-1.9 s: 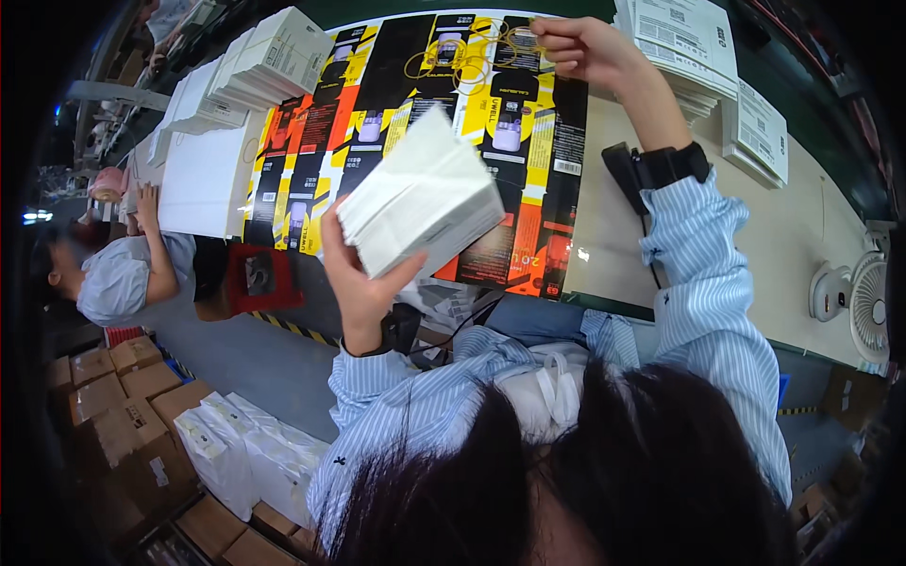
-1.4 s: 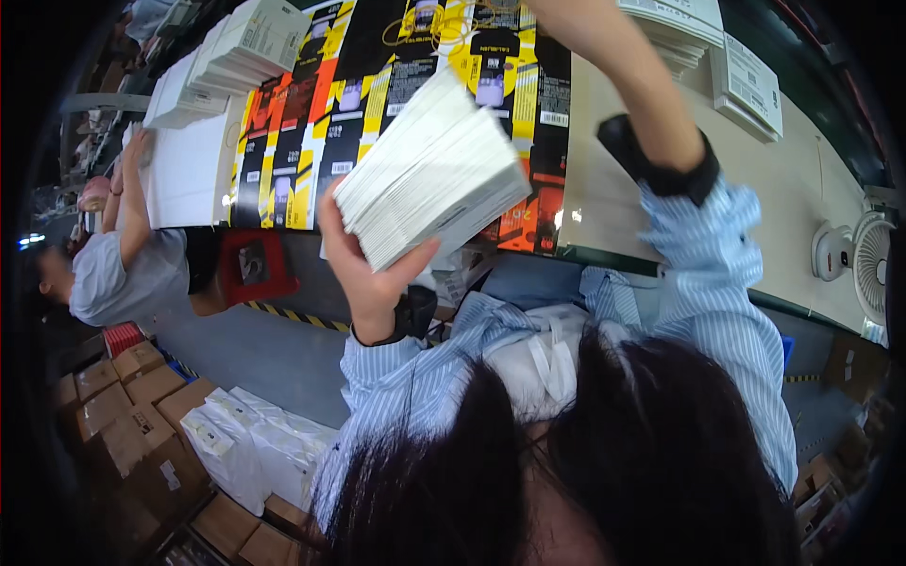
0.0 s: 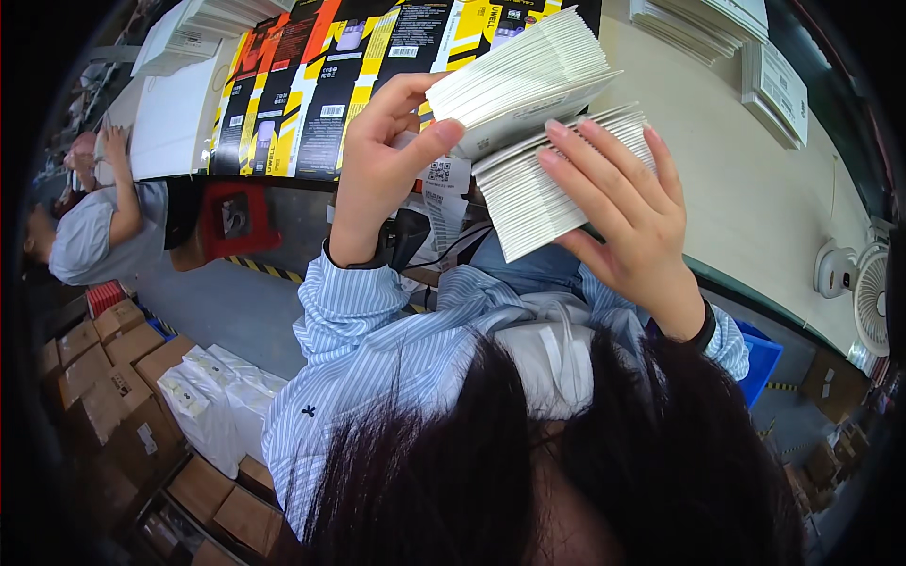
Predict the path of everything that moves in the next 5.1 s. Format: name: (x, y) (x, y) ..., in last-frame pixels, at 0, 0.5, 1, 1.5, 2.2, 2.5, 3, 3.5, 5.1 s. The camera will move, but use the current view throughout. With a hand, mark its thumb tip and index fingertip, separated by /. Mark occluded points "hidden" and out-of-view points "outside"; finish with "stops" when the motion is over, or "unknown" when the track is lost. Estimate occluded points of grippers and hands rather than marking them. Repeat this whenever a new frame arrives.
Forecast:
stack of flat white cartons: (521, 82) (520, 78) (516, 74) (493, 35) (364, 55) (344, 57) (281, 93) (441, 207) (601, 120)
stack of flat white cartons: (559, 181) (551, 183) (558, 195) (507, 136) (596, 69) (609, 106) (507, 52) (484, 54) (484, 54)
strip of QR code labels: (443, 198) (445, 187) (445, 177) (446, 181) (374, 199) (364, 199) (333, 247) (243, 240) hidden
left hand: (458, 125)/(449, 83) (457, 129)/(450, 88) (465, 130)/(450, 79) (475, 101)/(440, 44) (349, 84)/(302, 53) (320, 93)/(272, 72) (264, 149)/(199, 128) (367, 234)/(382, 265) (669, 247)/(701, 232)
right hand: (552, 232)/(545, 156) (545, 233)/(537, 143) (566, 252)/(550, 193) (537, 143)/(516, 85) (633, 56)/(603, 51) (638, 118)/(614, 103) (469, 115)/(472, 75) (545, 194)/(493, 150) (723, 250)/(747, 213)

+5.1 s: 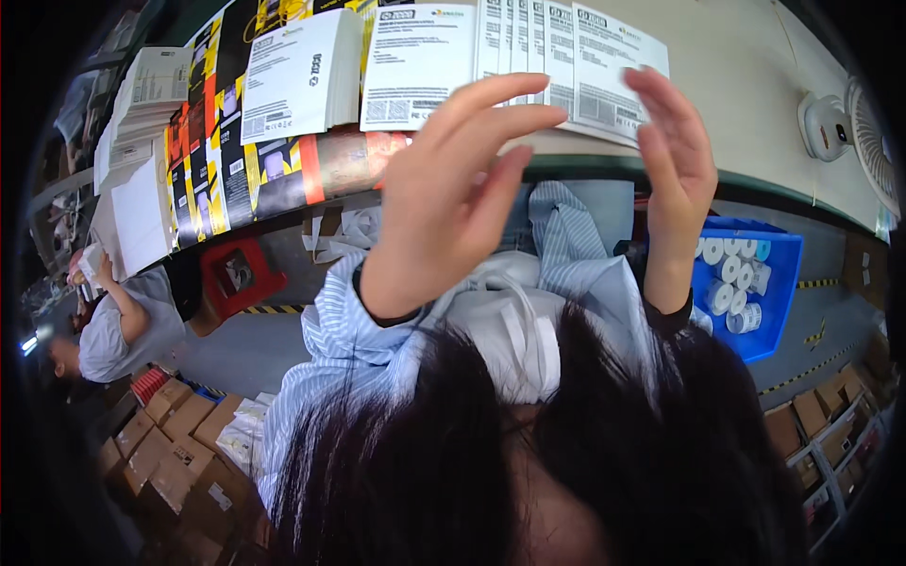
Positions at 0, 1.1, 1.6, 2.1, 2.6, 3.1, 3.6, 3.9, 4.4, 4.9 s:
strip of QR code labels: hidden (478, 190) (493, 174) (488, 181) (550, 164) (602, 177) (617, 188) hidden hidden hidden
white QR code sticker: hidden (479, 159) (546, 109) (521, 61) (626, 62) (736, 53) (686, 42) (675, 43) (673, 41) (670, 79)
white QR code sticker: hidden (488, 201) (503, 167) (495, 157) (559, 140) (672, 99) (625, 93) (616, 91) (618, 90) (622, 77)
left hand: (511, 149)/(543, 113) (482, 179)/(480, 80) (501, 162)/(491, 121) (498, 163)/(497, 116) (563, 158)/(542, 142) (620, 182)/(596, 165) (619, 200)/(591, 185) (616, 202)/(588, 187) (616, 204)/(590, 187) (607, 194)/(575, 179)
right hand: (622, 126)/(640, 72) (522, 196)/(529, 172) (577, 122)/(591, 81) (518, 170)/(542, 85) (586, 153)/(630, 86) (698, 106)/(737, 79) (653, 95)/(686, 65) (640, 90)/(676, 64) (632, 90)/(672, 61) (603, 113)/(642, 55)

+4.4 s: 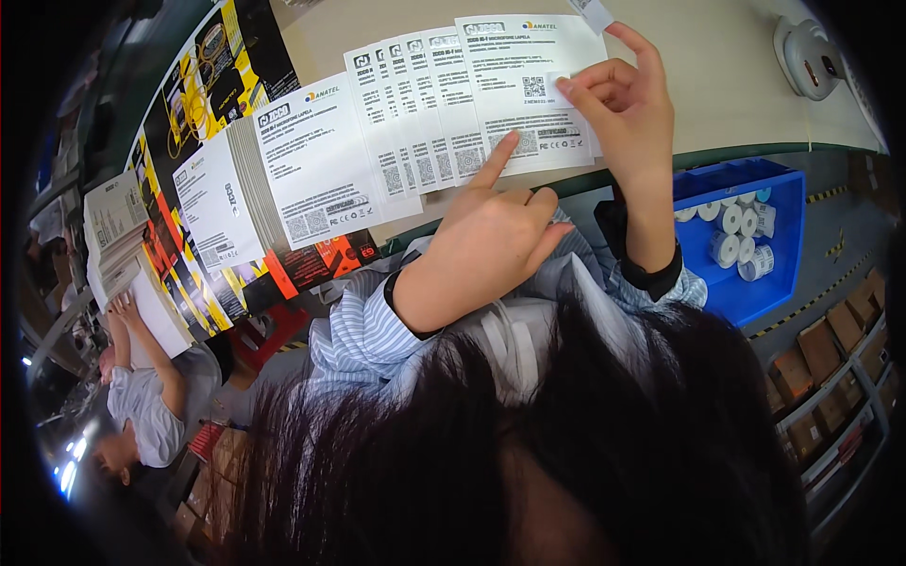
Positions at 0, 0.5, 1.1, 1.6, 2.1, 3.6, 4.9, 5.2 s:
flat white printed carton: (529, 92) (529, 96) (672, 74) stops
white QR code sticker: (592, 11) (591, 80) (562, 97) (531, 113) (530, 113) (649, 93) stops
white QR code sticker: (545, 89) (532, 95) (669, 72) stops
white QR code sticker: hidden hidden hidden hidden hidden (512, 204) (544, 79) (628, 23)
white QR code sticker: hidden hidden hidden hidden hidden hidden (497, 186) (552, 120)
left hand: (567, 232)/(533, 223) (548, 237)/(509, 230) (548, 249)/(516, 241) (550, 246)/(516, 237) (551, 248)/(513, 241) (507, 208)/(495, 198) (499, 195)/(482, 187) (510, 211)/(480, 191)
right hand: (559, 87)/(600, 31) (527, 136)/(549, 55) (586, 97)/(587, 90) (548, 104)/(549, 103) (544, 105)/(547, 103) (529, 213)/(527, 183) (523, 193)/(569, 92) (581, 111)/(624, 39)

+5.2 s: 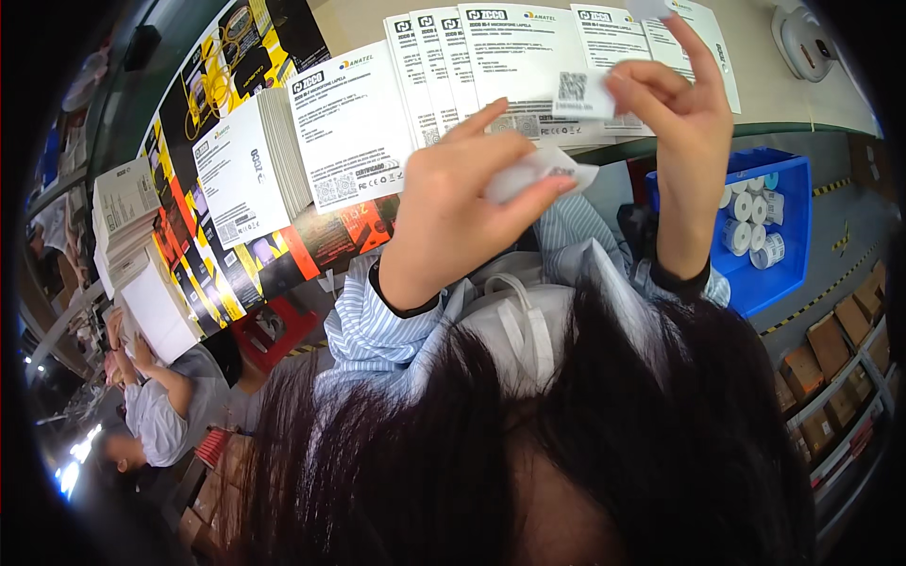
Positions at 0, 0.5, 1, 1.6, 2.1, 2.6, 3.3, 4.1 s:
strip of QR code labels: (545, 173) (539, 182) (536, 183) (520, 194) (521, 196) (517, 198) (519, 195) (486, 178)
flat white printed carton: (524, 71) (524, 71) (524, 71) (546, 71) (578, 35) stops
white QR code sticker: (648, 7) hidden hidden hidden (533, 83) (522, 91) (519, 90) hidden
white QR code sticker: (583, 93) (543, 80) (537, 77) hidden hidden hidden hidden (619, 65)
left hand: (550, 173)/(522, 153) (552, 189)/(529, 177) (551, 189)/(528, 178) (534, 194)/(511, 186) (531, 200)/(507, 194) (534, 200)/(509, 194) (532, 199)/(509, 193) (510, 176)/(493, 177)
right hand: (611, 83)/(644, 22) (564, 71)/(593, 11) (551, 83)/(574, 7) (525, 147)/(511, 68) (550, 73)/(551, 67) (535, 79)/(538, 74) (519, 77)/(568, 36) (549, 165)/(539, 107)

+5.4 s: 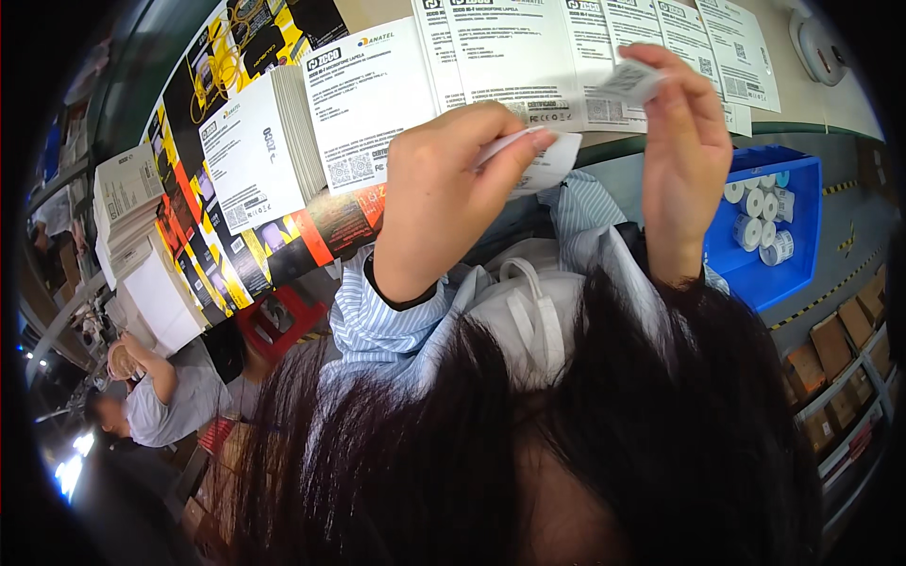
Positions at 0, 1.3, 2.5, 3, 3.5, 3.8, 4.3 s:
strip of QR code labels: (541, 160) (531, 190) (535, 190) (526, 188) stops
flat white printed carton: (512, 54) (512, 54) (512, 54) (512, 54) (561, 59) (554, 8) (554, 8)
white QR code sticker: (631, 81) hidden hidden hidden hidden (520, 58) (509, 65)
left hand: (540, 138)/(516, 144) (546, 179)/(521, 162) (551, 178)/(520, 163) (538, 174)/(509, 163) (532, 173)/(504, 166) stops
right hand: (644, 94)/(648, 53) (563, 57)/outside (554, 56)/outside (566, 58)/outside (571, 95)/(567, 33) (543, 47)/(543, 40) (522, 53)/(525, 54)

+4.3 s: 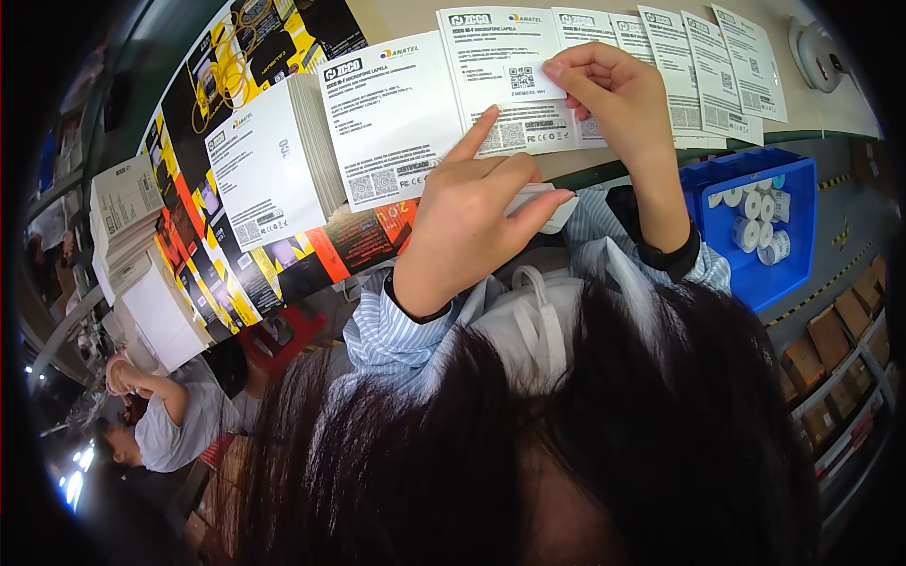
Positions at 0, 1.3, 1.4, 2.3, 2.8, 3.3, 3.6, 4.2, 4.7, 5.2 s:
strip of QR code labels: (549, 207) (533, 213) (534, 211) (520, 177) (554, 198) (552, 200) (554, 201) (554, 200) (559, 194) (526, 207)
flat white printed carton: (504, 79) (575, 78) (579, 79) (567, 34) stops
flat white printed carton: hidden (503, 79) (503, 79) (503, 79) (503, 79) (503, 79) (503, 79) (503, 79) (503, 79) (528, 78)
white QR code sticker: hidden hidden hidden (542, 173) (551, 80) (529, 81) (532, 80) (526, 82) (525, 79) hidden
left hand: (559, 191)/(533, 187) (541, 194)/(515, 191) (540, 194)/(515, 191) (522, 149)/(508, 164) (556, 179)/(530, 192) (555, 179)/(532, 188) (557, 181)/(530, 190) (556, 181)/(533, 188) (559, 187)/(532, 195) (538, 195)/(514, 200)
right hand: (546, 70)/(547, 70) (580, 136)/(571, 75) (589, 131)/(581, 72) (562, 151)/(557, 123) (572, 66)/(572, 60) (543, 70)/(547, 65) (546, 71)/(549, 67) (523, 87)/(561, 62) (570, 57)/(583, 31) (519, 150)/(499, 83)

